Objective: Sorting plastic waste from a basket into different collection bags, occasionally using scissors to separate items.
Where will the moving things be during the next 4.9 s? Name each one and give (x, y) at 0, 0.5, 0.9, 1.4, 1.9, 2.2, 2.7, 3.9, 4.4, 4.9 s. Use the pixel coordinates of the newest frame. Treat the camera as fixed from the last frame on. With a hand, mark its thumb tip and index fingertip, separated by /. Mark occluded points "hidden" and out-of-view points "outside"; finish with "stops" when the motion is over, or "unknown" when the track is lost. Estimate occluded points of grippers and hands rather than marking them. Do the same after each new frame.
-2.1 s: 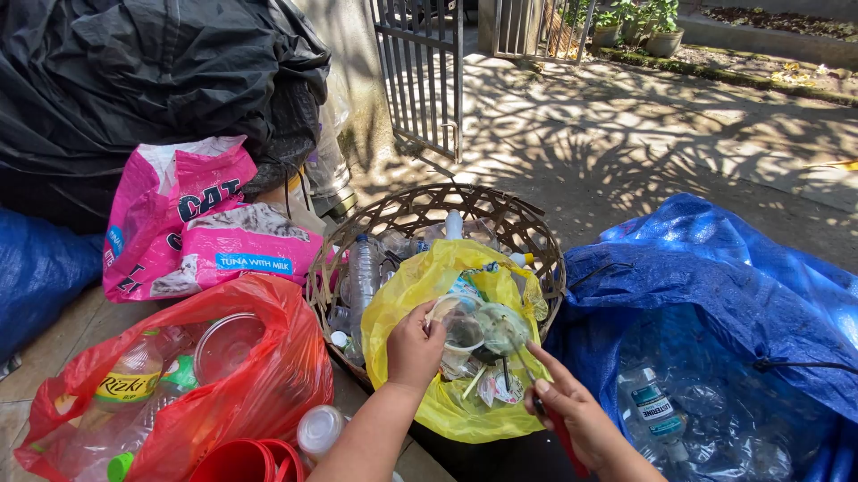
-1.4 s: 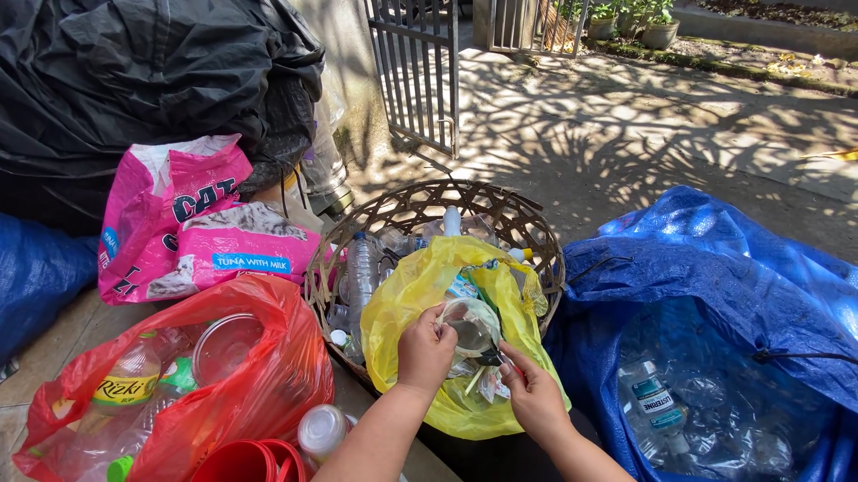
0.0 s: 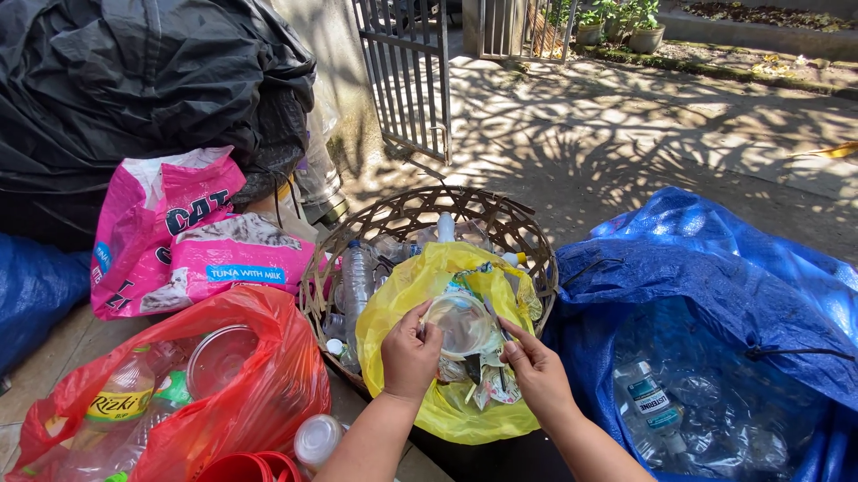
red-handled cutter: (509, 341) (526, 379) (540, 369) (522, 386) (511, 403) (519, 398) (521, 401) (544, 379) (527, 391) (491, 344)
clear plastic cup: (457, 324) (452, 316) (481, 329) (493, 314) (472, 329) (467, 324) (464, 323) (465, 337) (473, 352) (467, 353)
left hand: (431, 327)/(430, 305) (425, 322)/(423, 298) (460, 336)/(458, 310) (489, 354)/(476, 349) (445, 328)/(441, 326) (455, 335)/(449, 331) (462, 341)/(460, 337) (442, 328)/(438, 323) (457, 336)/(456, 331) (462, 343)/(458, 343)
right hand: (508, 347)/(500, 324) (517, 349)/(510, 325) (517, 338)/(513, 338) (514, 345)/(509, 349) (507, 368)/(494, 374) (498, 362)/(496, 327) (493, 362)/(481, 337) (535, 340)/(524, 323) (503, 355)/(490, 334) (493, 357)/(481, 339)

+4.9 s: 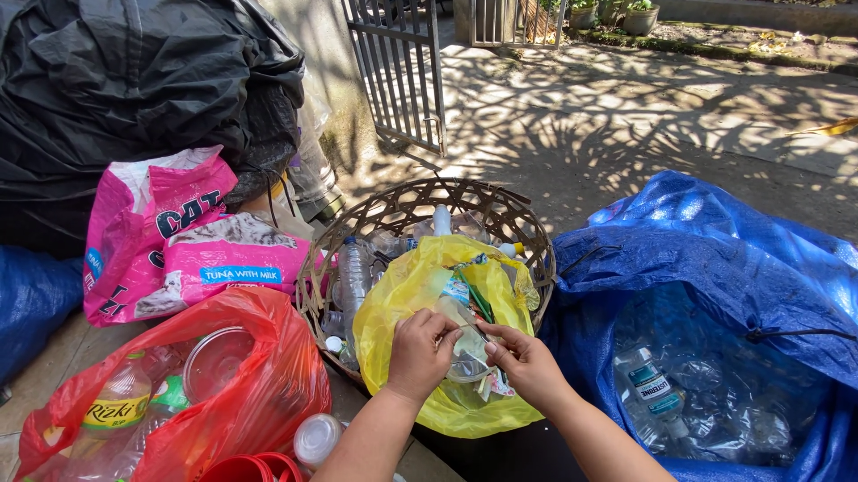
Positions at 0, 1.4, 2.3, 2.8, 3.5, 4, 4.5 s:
red-handled cutter: (488, 336) (533, 373) (571, 409) (563, 399) (549, 425) (547, 442) (540, 455)
clear plastic cup: (464, 345) (465, 323) (499, 334) (500, 352) (390, 289) (322, 349) outside
left hand: (458, 336)/(454, 335) (413, 307)/(416, 311) (426, 284)/(440, 273) (484, 394)/(492, 311) (411, 307)/(372, 284) (336, 366)/(309, 333) outside/(334, 447)
right hand: (489, 349)/(478, 331) (515, 331)/(518, 329) (574, 356)/(556, 364) (546, 360)/(544, 356) (529, 386)/(525, 386) (526, 409)/(516, 413) (517, 416)/(507, 420)

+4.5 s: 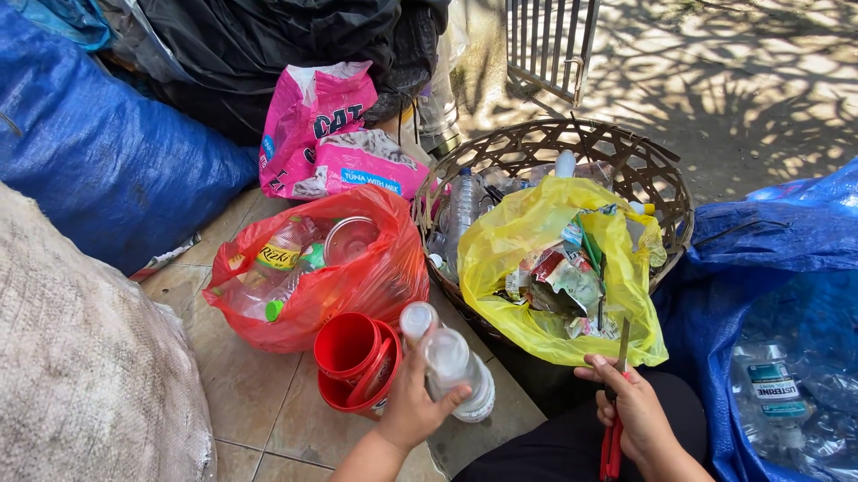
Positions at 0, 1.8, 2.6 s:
red-handled cutter: (617, 399) (713, 420) (728, 435)
clear plastic cup: (449, 360) (466, 357) (452, 379)
left hand: (470, 388)/(433, 328) (457, 362)/(451, 352) (441, 380)/(446, 347)
right hand: (602, 358)/(589, 361) (722, 379)/(689, 364) (734, 404)/(706, 392)

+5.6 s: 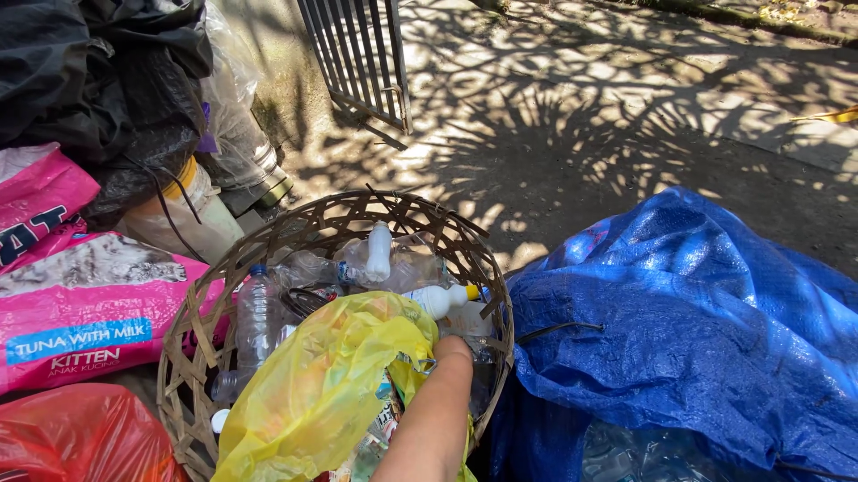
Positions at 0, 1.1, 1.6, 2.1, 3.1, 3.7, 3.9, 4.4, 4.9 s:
plastic cup with Thank You sticker: hidden (457, 302) (402, 269) (282, 428) outside outside outside outside outside
left hand: (455, 344)/(456, 348) (433, 315)/(435, 318) (349, 291)/(352, 292) (251, 459)/(240, 457) outside/(333, 426) outside/(305, 438) outside/(314, 466) outside/(312, 475) outside

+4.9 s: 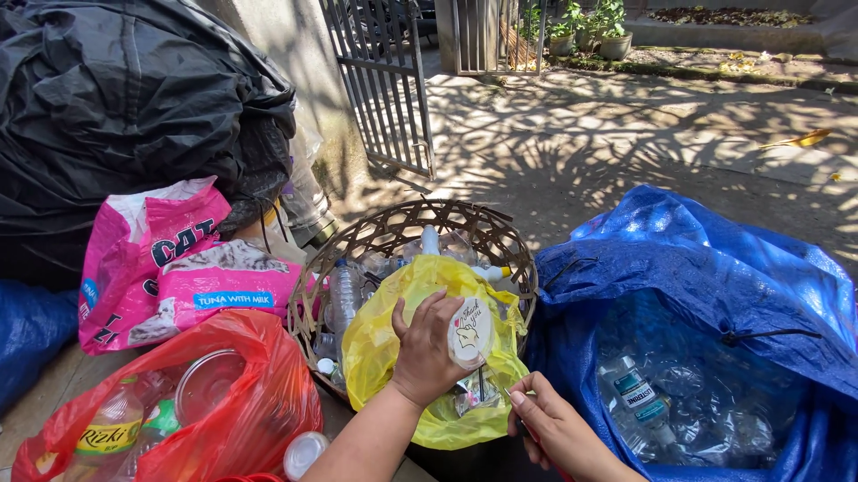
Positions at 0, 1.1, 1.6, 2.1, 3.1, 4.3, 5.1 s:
red-handled cutter: (532, 415) (510, 418) (513, 423) (504, 403) (501, 387) (501, 377) (505, 378)
plastic cup with Thank You sticker: (464, 332) (469, 342) (481, 354) (465, 344) (465, 338) (469, 341) (464, 346)
left hand: (484, 354)/(462, 301) (482, 367)/(472, 314) (493, 372)/(491, 329) (477, 360)/(465, 314) (480, 361)/(462, 312) (486, 367)/(464, 313) (481, 378)/(459, 317)
right hand: (517, 390)/(514, 401) (504, 381)/(498, 395) (503, 378)/(496, 392) (505, 406)/(502, 405) (505, 388)/(501, 391) (502, 380)/(504, 380) (508, 384)/(510, 379)

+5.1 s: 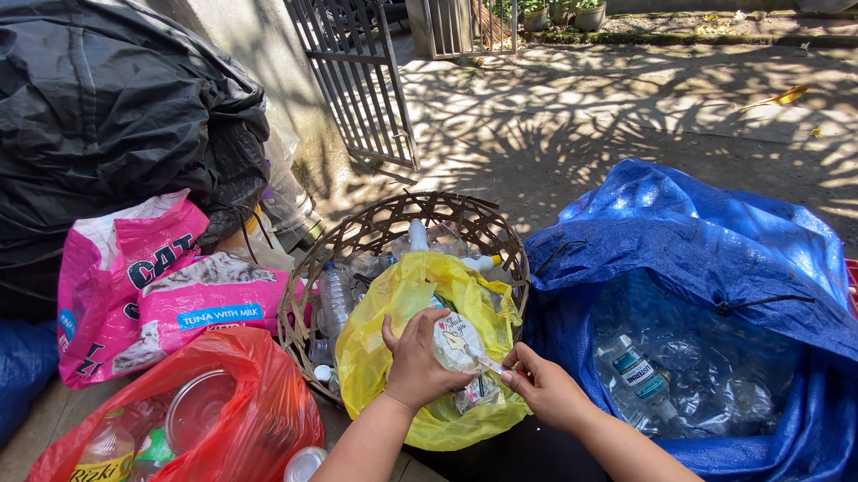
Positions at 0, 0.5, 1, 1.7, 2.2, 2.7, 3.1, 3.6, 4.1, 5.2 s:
red-handled cutter: (501, 372) (507, 363) (519, 369) (537, 409) (521, 424) (513, 400) (524, 395) (522, 398) (531, 392) (541, 399)
plastic cup with Thank You sticker: (456, 344) (468, 349) (469, 359) (485, 339) (478, 355) (475, 349) (474, 347) (474, 351) (470, 347) (482, 385)
left hand: (476, 375)/(448, 315) (490, 383)/(460, 319) (478, 398)/(468, 332) (490, 383)/(466, 306) (487, 398)/(469, 313) (487, 383)/(466, 310) (488, 381)/(466, 310) (483, 388)/(471, 316) (485, 383)/(464, 315) (472, 426)/(488, 354)
right hand: (504, 378)/(506, 372) (508, 367)/(510, 365) (521, 373)/(519, 366) (515, 365)/(510, 353) (502, 384)/(499, 375) (504, 405)/(501, 369) (516, 404)/(514, 387) (515, 407)/(511, 393) (524, 399)/(522, 384) (538, 409)/(529, 391)

